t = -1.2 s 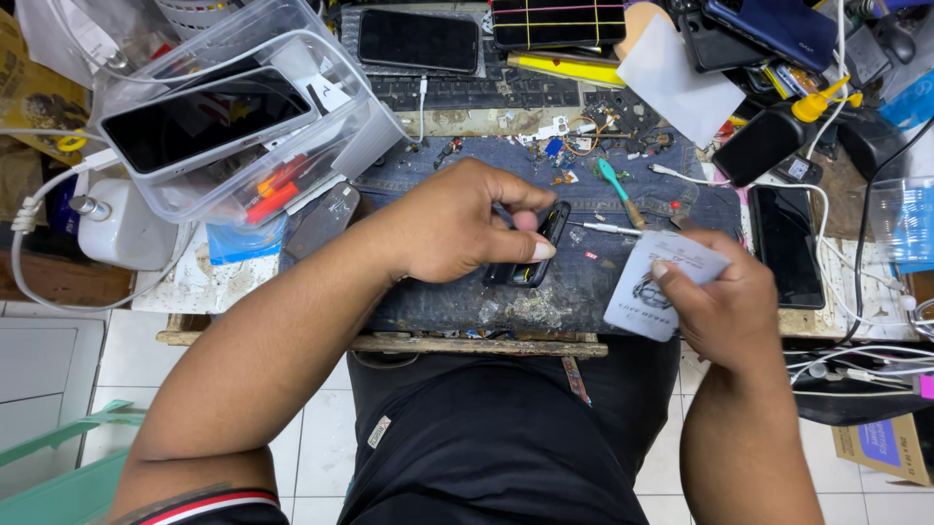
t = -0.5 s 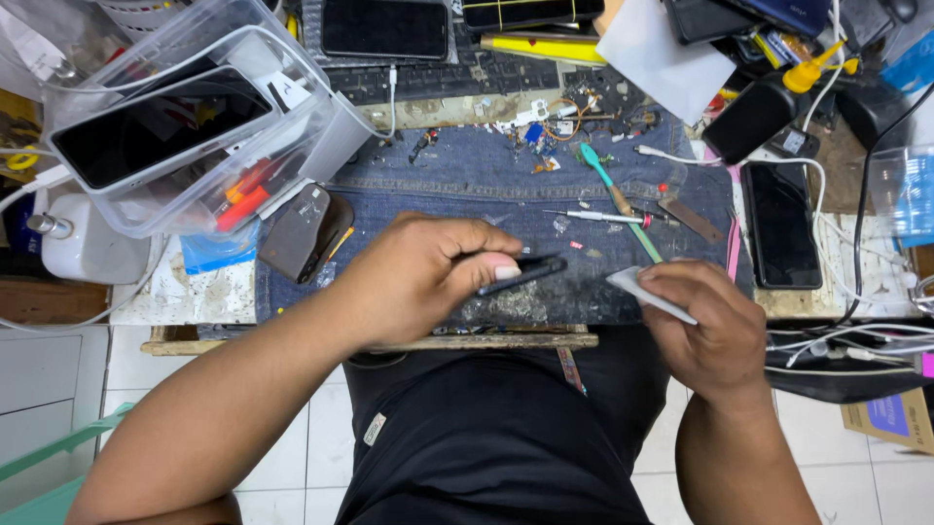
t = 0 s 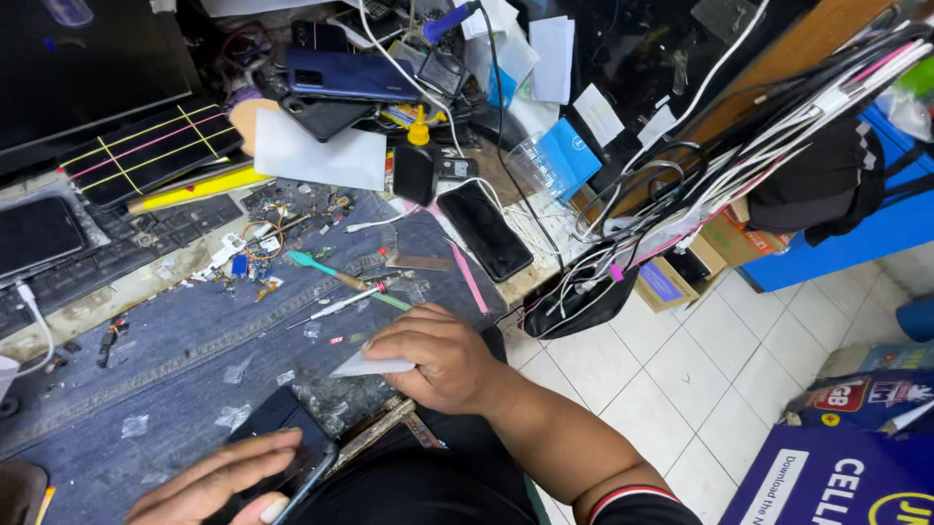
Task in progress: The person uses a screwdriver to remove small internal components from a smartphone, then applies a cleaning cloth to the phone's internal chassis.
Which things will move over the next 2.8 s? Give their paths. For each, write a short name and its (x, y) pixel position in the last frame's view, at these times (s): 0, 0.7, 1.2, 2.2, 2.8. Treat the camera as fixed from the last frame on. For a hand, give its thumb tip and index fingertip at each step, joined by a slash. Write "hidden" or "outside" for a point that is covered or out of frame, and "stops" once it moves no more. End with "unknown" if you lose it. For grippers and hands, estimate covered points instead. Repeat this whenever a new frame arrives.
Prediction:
black smartphone: (302, 481) (313, 457) (307, 448) (299, 458) (281, 458)
white printed plastic card: (374, 363) (391, 412) (381, 405) (358, 416) (344, 414)
left hand: (285, 491)/(295, 451) (307, 468)/(313, 435) (295, 454)/(302, 426) (284, 454)/(298, 428) (263, 437)/(284, 416)
right hand: (389, 371)/(375, 353) (410, 406)/(369, 386) (412, 391)/(360, 384) (387, 398)/(334, 392) (379, 401)/(329, 395)

